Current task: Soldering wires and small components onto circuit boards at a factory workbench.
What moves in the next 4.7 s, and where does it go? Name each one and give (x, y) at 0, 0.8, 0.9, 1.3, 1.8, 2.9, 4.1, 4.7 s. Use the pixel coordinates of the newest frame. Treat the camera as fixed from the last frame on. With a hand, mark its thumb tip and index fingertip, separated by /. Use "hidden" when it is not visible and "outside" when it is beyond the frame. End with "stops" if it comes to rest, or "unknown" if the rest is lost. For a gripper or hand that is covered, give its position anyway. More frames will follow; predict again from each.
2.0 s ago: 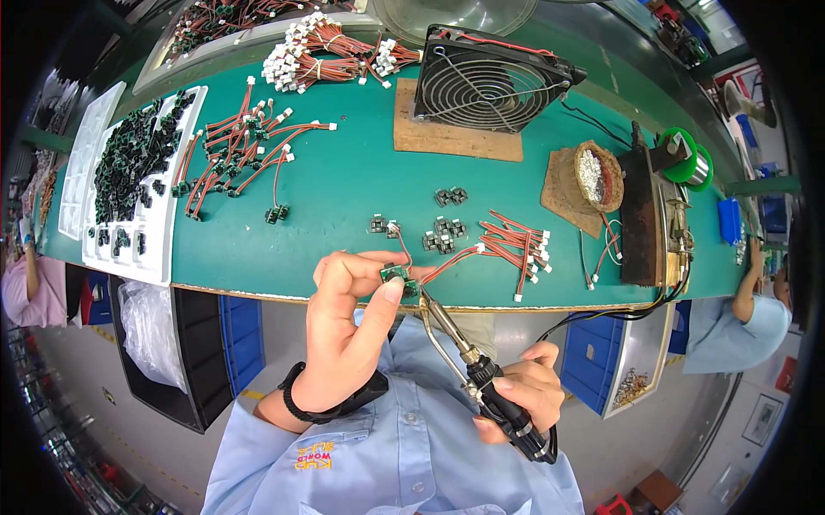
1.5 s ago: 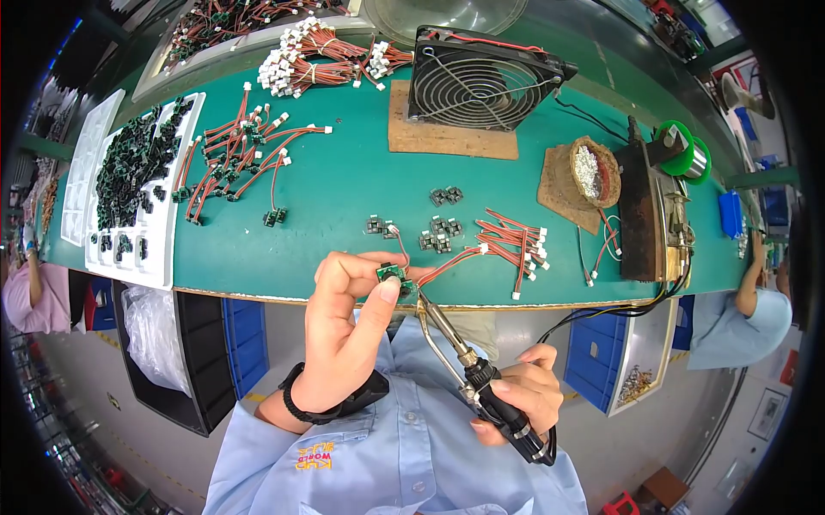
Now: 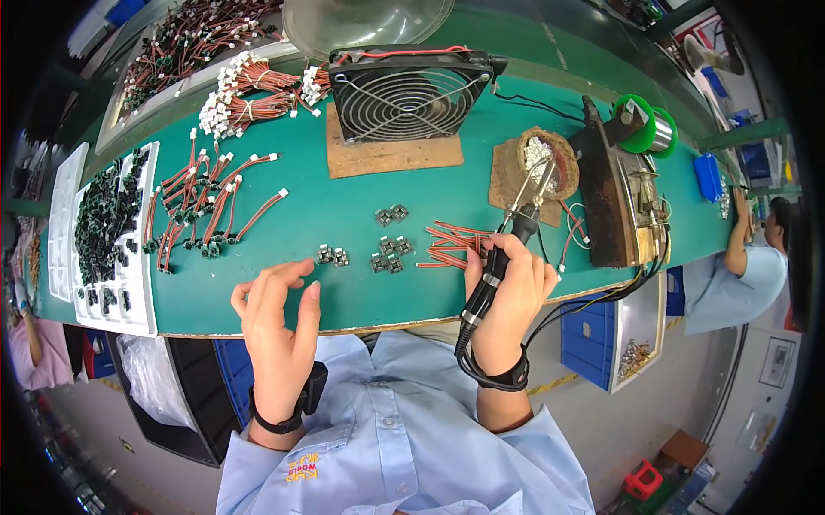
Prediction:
black soldering iron with solder feed tube: (513, 238) (543, 242) (530, 252) (477, 256) (443, 270) (420, 276) (422, 274) (460, 346)
small green circuit board with black components: (334, 256) (334, 256) (334, 256) (331, 287) (370, 346) (368, 343) (373, 354) (341, 289)
red-black wire lead with white plug: hidden (462, 264) (477, 272) (432, 311) (415, 347) (402, 352) (408, 351) (373, 259)
left hand: (310, 289)/(308, 271) (335, 262)/(315, 241) (336, 265)/(316, 242) (331, 289)/(325, 272) (359, 332)/(377, 320) (352, 329)/(381, 319) (360, 349)/(368, 333) (334, 290)/(327, 280)
right hand: (480, 255)/(498, 241) (486, 271)/(525, 253) (480, 282)/(522, 264) (435, 317)/(478, 278) (400, 351)/(443, 308) (386, 355)/(407, 309) (396, 358)/(420, 305) (431, 398)/(462, 347)

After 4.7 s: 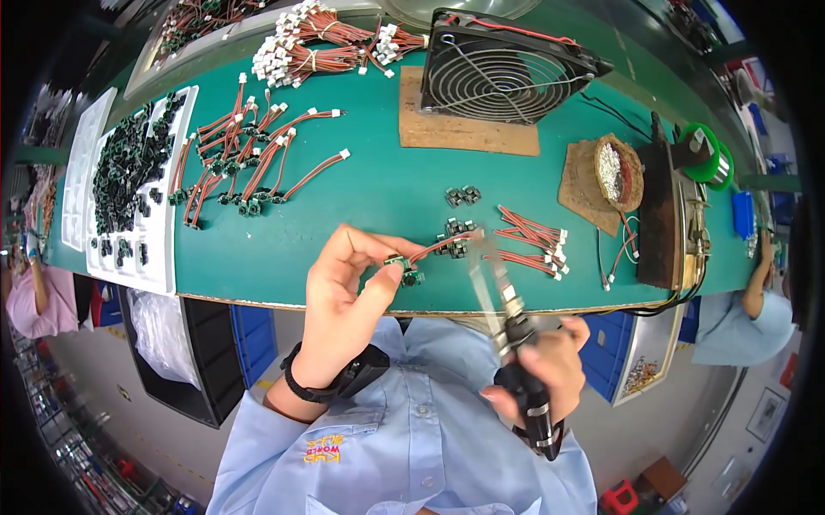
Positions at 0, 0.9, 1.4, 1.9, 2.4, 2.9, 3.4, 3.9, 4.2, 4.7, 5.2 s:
black soldering iron with solder feed tube: (520, 345) (486, 356) (482, 354) (482, 363) (540, 344) (558, 255) (570, 249) (538, 277) (534, 271) (511, 267) (495, 272)
small green circuit board with black components: (404, 270) (405, 265) (403, 264) (404, 268) (408, 272) (364, 270) (369, 273) (454, 320) (444, 319) (427, 316) (432, 328)
red-black wire lead with white plug: (445, 242) (444, 238) (444, 237) (450, 238) (456, 242) (411, 233) (410, 232) (432, 261) (446, 279) (470, 310) (455, 322)
red-black wire lead with white plug: hidden hidden hidden hidden hidden hidden (521, 257) (489, 325) (484, 325) (480, 345) (465, 356)
left hand: (396, 270)/(390, 258) (403, 267)/(389, 256) (399, 270)/(391, 258) (399, 268)/(387, 259) (399, 266)/(390, 259) (351, 267)/(347, 263) (357, 271)/(348, 262) (437, 327)/(453, 301) (437, 331)/(451, 312) (410, 309)/(423, 280) (405, 307)/(434, 294)
right hand: (479, 395)/(524, 347) (470, 390)/(480, 367) (466, 389)/(479, 366) (467, 395)/(480, 375) (513, 369)/(545, 349) (530, 276)/(538, 262) (541, 269)/(547, 255) (482, 326)/(530, 309) (472, 323)/(517, 309) (461, 342)/(507, 307) (442, 352)/(487, 324)

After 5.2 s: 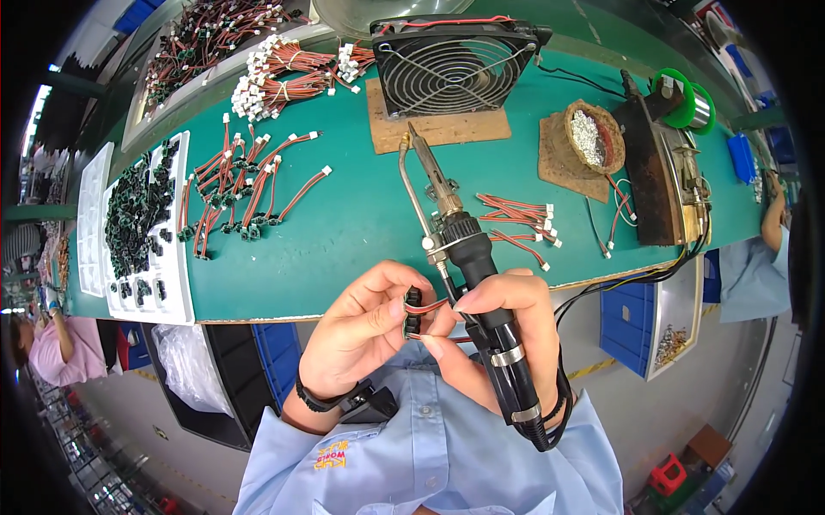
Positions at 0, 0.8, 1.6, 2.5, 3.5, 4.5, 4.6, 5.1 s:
black soldering iron with solder feed tube: (470, 254) (469, 255) (468, 252) (474, 246) (534, 248) (532, 249) (531, 249) (608, 256)
small green circuit board with black components: (412, 313) (410, 312) (408, 310) (410, 308) (341, 168) stops
red-black wire lead with white plug: (434, 305) (433, 303) (432, 301) (436, 296) (380, 165) stops
red-black wire lead with white plug: (454, 339) (457, 337) (458, 336) (463, 332) (456, 308) (442, 321) (442, 321) (433, 312)
left hand: (392, 299)/(419, 284) (390, 301)/(411, 280) (390, 306)/(408, 281) (390, 305)/(406, 280) (468, 312)/(476, 291) (456, 321)/(444, 315) (456, 322)/(444, 317) (447, 313)/(436, 307)
right hand: (435, 340)/(466, 304) (434, 340)/(467, 298) (432, 342)/(466, 292) (436, 336)/(474, 285) (475, 315)/(529, 276) (472, 323)/(525, 285) (473, 325)/(524, 285) (590, 264)/(614, 235)

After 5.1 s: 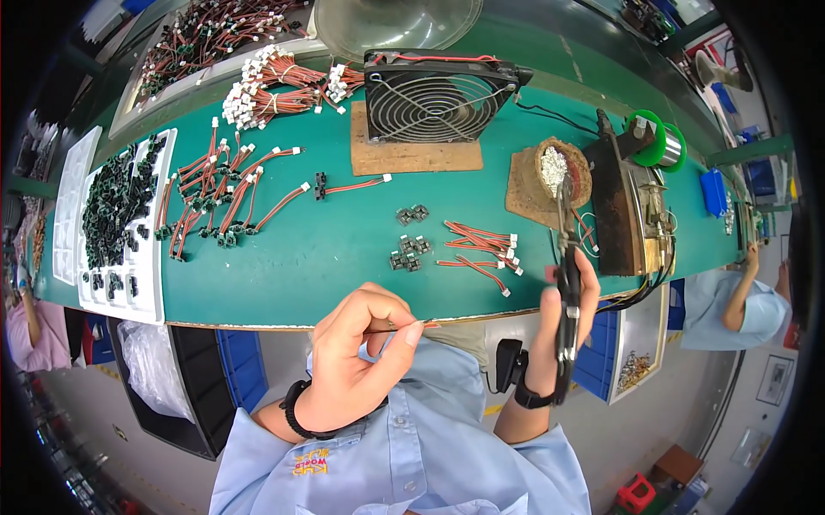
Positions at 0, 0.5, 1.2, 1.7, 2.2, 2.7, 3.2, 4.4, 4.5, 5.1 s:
black soldering iron with solder feed tube: (567, 283) (536, 382) (557, 284) (478, 294) (488, 297) (509, 255) (606, 242) (566, 229) (559, 224) (461, 200)
small green circuit board with black components: (321, 187) (321, 187) (321, 187) (321, 187) (321, 187) (321, 187) (336, 189) (477, 272) (474, 270) (370, 255)
red-black wire lead with white plug: (357, 187) (357, 187) (357, 187) (357, 187) (357, 187) (357, 187) (374, 188) (500, 253) (497, 251) (408, 255)
red-black wire lead with white plug: (397, 328) (412, 322) (389, 324) (418, 324) (438, 336) (454, 301) (562, 275) (532, 298) (527, 298) (437, 299)
left hand: (410, 331)/(400, 324) (405, 327)/(394, 324) (403, 327)/(395, 318) (430, 330)/(428, 319) (419, 337)/(424, 330) (425, 307)/(434, 299) (322, 201)/(324, 169) (454, 286)/(462, 263) (456, 284)/(462, 260) (348, 255)/(383, 234)
right hand: (549, 291)/(575, 264) (559, 423)/(555, 379) (530, 304)/(551, 290) (431, 336)/(474, 315) (444, 334)/(478, 319) (463, 302)/(505, 277) (562, 282)/(602, 259) (509, 310)/(570, 260) (501, 310)/(563, 256) (404, 310)/(461, 243)

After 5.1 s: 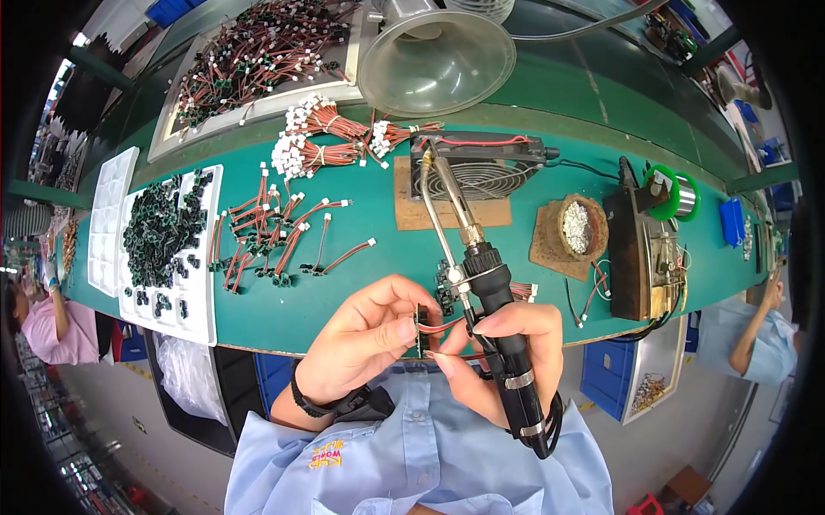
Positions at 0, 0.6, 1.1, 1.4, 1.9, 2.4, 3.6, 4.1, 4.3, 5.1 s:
small green circuit board with black components: (421, 331) (434, 329) (438, 327) (438, 326) (438, 325) (437, 324) (441, 327) stops

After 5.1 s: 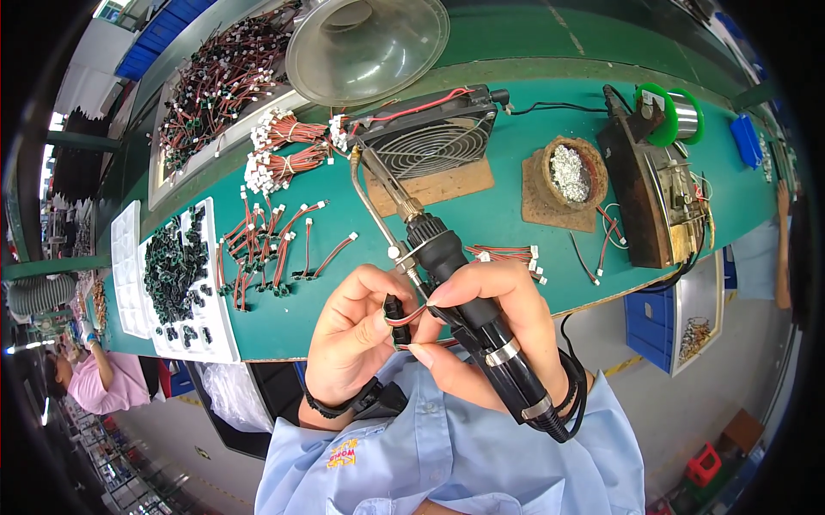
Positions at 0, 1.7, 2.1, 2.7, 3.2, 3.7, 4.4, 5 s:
right hand: (420, 354)/(444, 292) (422, 358)/(443, 286) (428, 353)/(446, 283) (429, 355)/(447, 278) (429, 355)/(447, 278) (428, 350)/(446, 272) stops

